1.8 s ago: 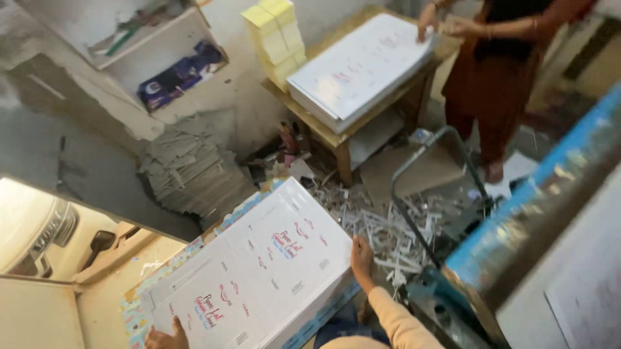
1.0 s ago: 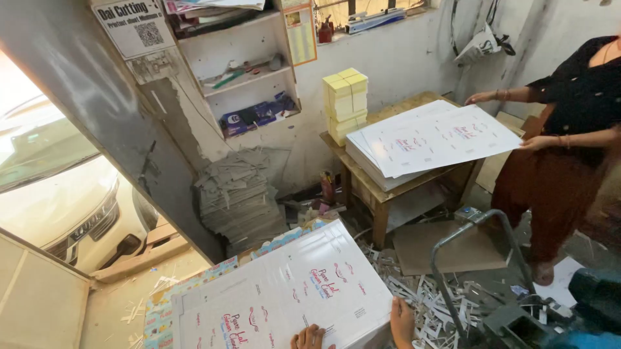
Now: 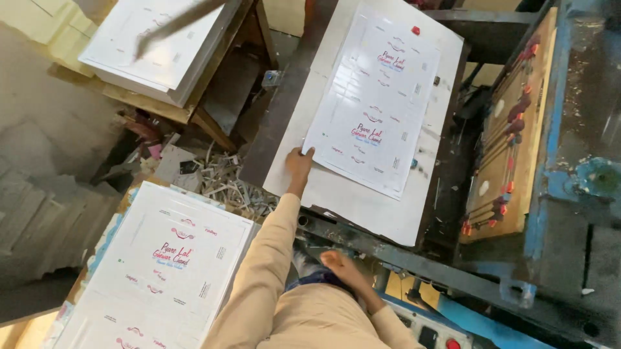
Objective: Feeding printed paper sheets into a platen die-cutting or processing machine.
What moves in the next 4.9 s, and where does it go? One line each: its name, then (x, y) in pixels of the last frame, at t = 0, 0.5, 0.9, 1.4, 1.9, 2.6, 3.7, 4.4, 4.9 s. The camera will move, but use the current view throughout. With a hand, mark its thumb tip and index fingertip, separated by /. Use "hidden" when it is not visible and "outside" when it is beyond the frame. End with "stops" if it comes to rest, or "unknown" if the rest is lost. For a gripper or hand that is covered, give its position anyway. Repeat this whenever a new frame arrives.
white printed paper sheet: (374, 102) (257, 183) (145, 319) (132, 340) (155, 316) (163, 304) (163, 304) hidden hidden
white printed paper sheet: (364, 98) (364, 98) (364, 98) (364, 98) (364, 98) hidden (409, 113) (150, 301) (124, 345)
left hand: (314, 150)/(300, 147) (173, 198)/(166, 209) outside outside outside outside (363, 179)/(356, 171) outside outside
right hand: (324, 261)/(322, 257) (350, 221)/(337, 228) (270, 221)/(266, 222) (241, 236)/(245, 238) (234, 233)/(248, 231) (245, 211)/(248, 203) (337, 272)/(337, 263) (285, 227)/(285, 224) (248, 236)/(245, 227)

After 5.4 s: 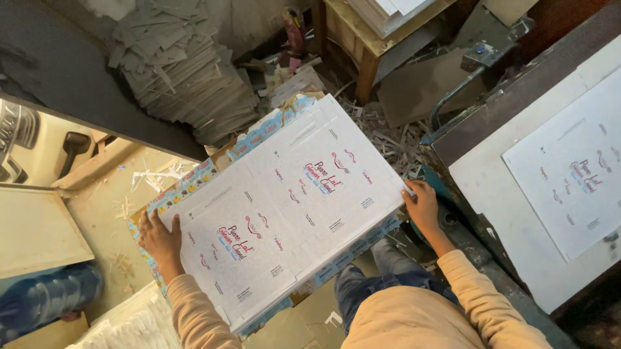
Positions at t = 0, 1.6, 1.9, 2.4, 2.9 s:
white printed paper sheet: (277, 208) (368, 187) stops
white printed paper sheet: (577, 170) hidden hidden outside (416, 170)
right hand: (402, 192)/(405, 181) (387, 200)/(388, 199) (409, 210)/(410, 205) (470, 280)/(471, 274) (479, 248)/(458, 243)

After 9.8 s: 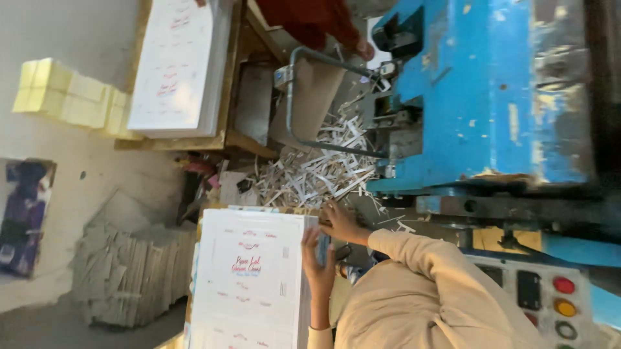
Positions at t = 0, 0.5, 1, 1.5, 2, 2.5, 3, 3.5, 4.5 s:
white printed paper sheet: (418, 36) (437, 30) (313, 145) (235, 296) (240, 305) (241, 303) (241, 303) (251, 314) (251, 314)
left hand: (331, 251)/(318, 234) (385, 138)/(381, 132) (232, 209)/(237, 220) outside outside outside outside unknown
right hand: (317, 227)/(322, 204) (368, 226)/(365, 213) (388, 184)/(374, 196) (312, 206)/(313, 203) (292, 207)/(290, 196) (292, 207)/(289, 196) (296, 214)/(293, 198) (381, 198)/(379, 195) (383, 194)/(381, 189)

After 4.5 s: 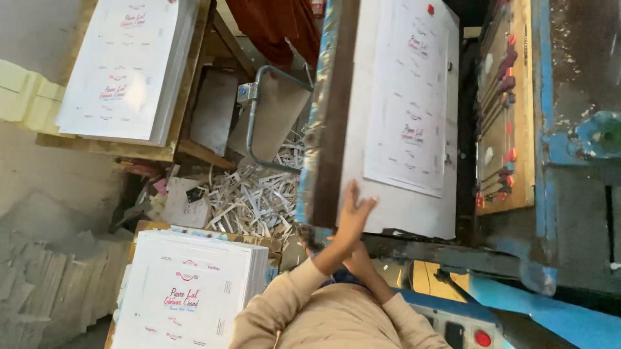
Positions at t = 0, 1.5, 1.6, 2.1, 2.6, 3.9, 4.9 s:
white printed paper sheet: (412, 97) outside (158, 348) (163, 339) outside outside outside
left hand: (371, 200)/(356, 181) outside outside outside outside outside outside
right hand: (335, 247)/(334, 241) (239, 241)/(237, 230) (236, 242)/(233, 229) (232, 243)/(227, 233) (234, 250)/(229, 236) (250, 243)/(252, 244) (246, 246)/(249, 247)

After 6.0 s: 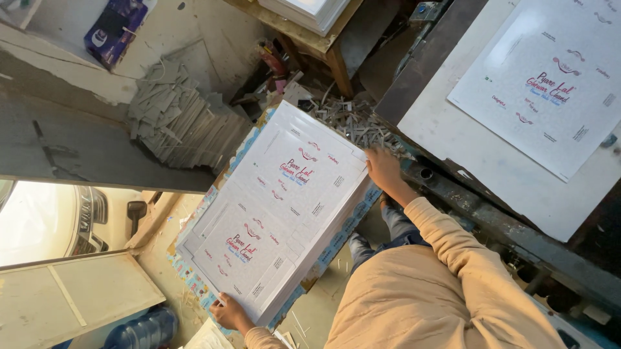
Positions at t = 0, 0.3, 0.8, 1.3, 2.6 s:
white printed paper sheet: (270, 211) (270, 210) (268, 208) (281, 200) (281, 200)
white printed paper sheet: (555, 76) (555, 76) hidden hidden (462, 94)
left hand: (220, 291)/(219, 300) (220, 292)/(219, 301) (215, 289)/(213, 299) (313, 241)/(309, 236) (337, 118)/(333, 123)
right hand: (365, 160)/(366, 149) (362, 163)/(367, 150) (357, 161)/(364, 151) (374, 168)/(374, 162) (479, 195)/(461, 196)

